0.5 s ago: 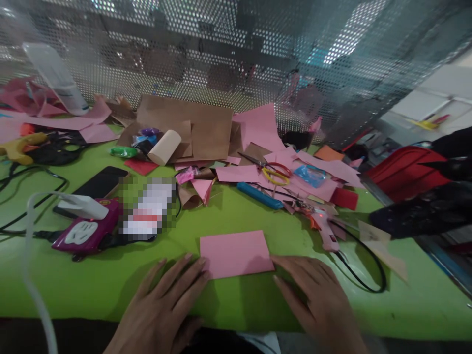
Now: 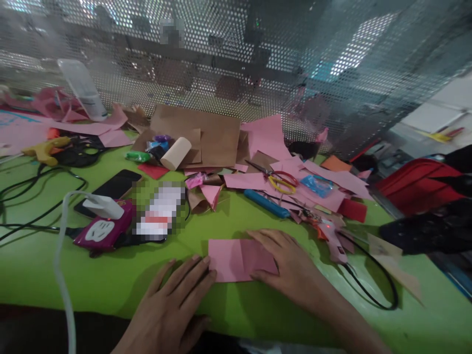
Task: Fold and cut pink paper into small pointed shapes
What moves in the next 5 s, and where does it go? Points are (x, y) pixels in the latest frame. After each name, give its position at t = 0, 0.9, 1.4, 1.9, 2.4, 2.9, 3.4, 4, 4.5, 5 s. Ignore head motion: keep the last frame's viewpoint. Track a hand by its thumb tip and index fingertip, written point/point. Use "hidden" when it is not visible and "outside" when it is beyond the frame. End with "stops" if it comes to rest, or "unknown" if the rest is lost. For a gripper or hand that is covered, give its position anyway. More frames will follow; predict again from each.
pink square paper sheet: (242, 260) (243, 262) (247, 245) (254, 227) (251, 229) (248, 232) (250, 234) (253, 215) (258, 213) (259, 229)
left hand: (199, 302)/(217, 275) (189, 298)/(207, 278) (209, 233)/(207, 210) (234, 214)/(235, 210) (229, 215)/(231, 212) (227, 216)/(229, 216) (226, 214)/(230, 209) (225, 215)/(228, 222) (231, 215)/(230, 221) (232, 223)/(233, 231)
right hand: (252, 268)/(247, 232) (250, 274)/(243, 235) (266, 247)/(261, 249) (285, 233)/(280, 240) (284, 234)/(277, 224) (286, 236)/(280, 232) (282, 235)/(284, 232) (292, 227)/(299, 233) (290, 228)/(298, 232) (275, 236)/(270, 204)

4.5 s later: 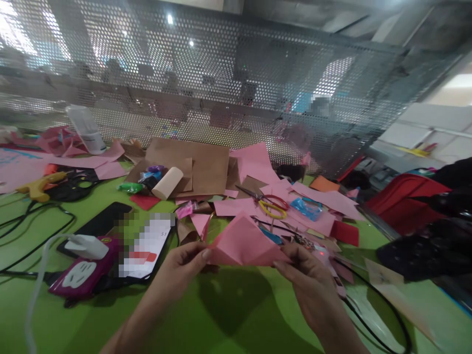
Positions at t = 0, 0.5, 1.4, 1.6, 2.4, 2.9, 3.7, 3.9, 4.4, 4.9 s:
pink square paper sheet: (243, 244) (244, 262) (249, 240) (244, 249) (248, 270) (260, 245) (255, 245) (252, 236) (251, 230) (254, 240)
left hand: (215, 249)/(216, 254) (217, 256)/(218, 265) (239, 236)/(239, 244) (237, 234)/(236, 244) (237, 250)/(239, 263) (232, 243)/(227, 254) (233, 240)/(233, 246) (230, 236)/(227, 246) (226, 231)/(225, 240) (227, 233)/(232, 240)
right hand: (275, 260)/(285, 263) (259, 270)/(255, 233) (254, 228)/(253, 220) (249, 236)/(248, 227) (264, 227)/(260, 228) (266, 225)/(266, 227) (261, 227)/(261, 230) (266, 224)/(271, 216) (262, 229)/(261, 225) (247, 238)/(244, 233)

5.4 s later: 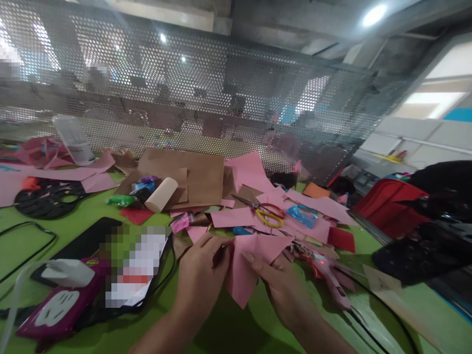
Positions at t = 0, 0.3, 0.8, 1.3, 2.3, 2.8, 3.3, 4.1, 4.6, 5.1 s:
pink square paper sheet: (251, 262) (253, 258) (253, 254) (260, 250) (267, 252) (266, 246) (268, 244) (267, 246) (250, 232) (248, 247)
left hand: (224, 246)/(234, 244) (231, 247)/(239, 243) (227, 246)/(235, 240) (234, 255)/(239, 241) (239, 265)/(249, 255) (235, 265)/(246, 253) (237, 283)/(258, 250) (228, 262)/(242, 245) (217, 244)/(222, 234) (217, 247)/(222, 242)
right hand: (245, 251)/(240, 249) (243, 251)/(243, 254) (238, 257)/(238, 248) (242, 249)/(239, 244) (242, 259)/(248, 264) (242, 253)/(247, 259) (245, 252)/(250, 255) (251, 248)/(252, 269) (252, 251)/(254, 243) (266, 244)/(278, 223)

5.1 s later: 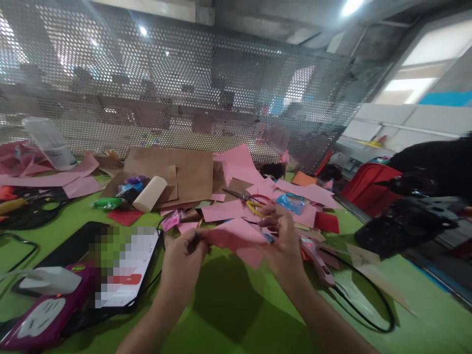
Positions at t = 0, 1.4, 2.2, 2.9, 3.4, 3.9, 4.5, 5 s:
pink square paper sheet: (237, 237) (237, 250) (238, 263) (235, 264) (236, 262) (240, 263) stops
left hand: (207, 240)/(212, 234) (196, 246)/(213, 235) (205, 246)/(214, 238) (213, 241)/(214, 234) (213, 237)/(216, 234) (220, 239)/(218, 238) stops
right hand: (254, 232)/(264, 211) (260, 231)/(251, 227) (239, 241)/(241, 242) (236, 244)/(244, 244) (239, 243)/(242, 245) stops

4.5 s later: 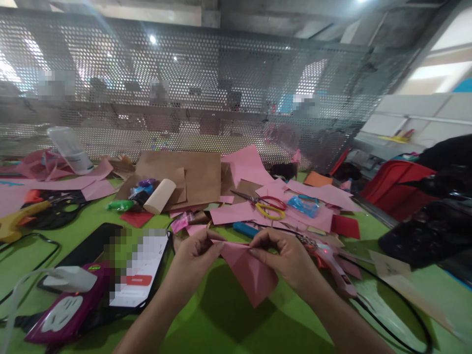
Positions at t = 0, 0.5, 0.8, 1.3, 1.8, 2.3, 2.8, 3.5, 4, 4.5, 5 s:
pink square paper sheet: (251, 269) (251, 272) (251, 271) (251, 270) (250, 282) (244, 270) (253, 285) (225, 230) (232, 231) (239, 230) (238, 230)
left hand: (227, 242)/(226, 244) (226, 242)/(226, 244) (226, 240)/(226, 243) (221, 239)/(222, 240) (227, 260)/(232, 265) (233, 253)/(231, 269) (234, 261)/(238, 274) (217, 230)/(219, 233) (224, 234)/(228, 232) (228, 237)/(231, 236) (227, 237)/(227, 233)
right hand: (251, 249)/(252, 249) (248, 246)/(251, 249) (249, 245)/(251, 248) (251, 245)/(252, 247) (247, 258)/(244, 255) (242, 256)/(246, 253) (246, 251)/(248, 259) (265, 231)/(261, 229) (235, 247)/(233, 249) (231, 250)/(229, 251) (215, 270)/(216, 268)

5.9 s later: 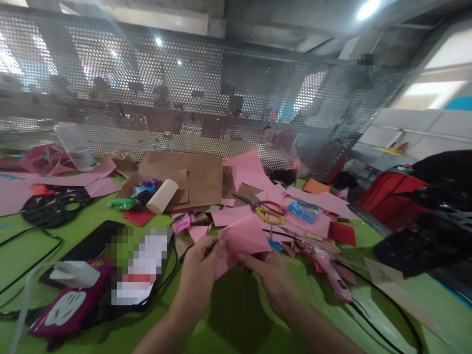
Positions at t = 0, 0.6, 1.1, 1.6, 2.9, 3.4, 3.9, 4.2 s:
pink square paper sheet: (240, 241) (243, 243) (240, 246) (250, 267) hidden (240, 251) stops
left hand: (228, 236)/(229, 248) (228, 238)/(235, 242) (225, 232)/(230, 234) (236, 244)/(243, 256) unknown
right hand: (239, 250)/(237, 241) (250, 246)/(252, 227) (270, 246)/(258, 228) (259, 247)/(247, 246) unknown

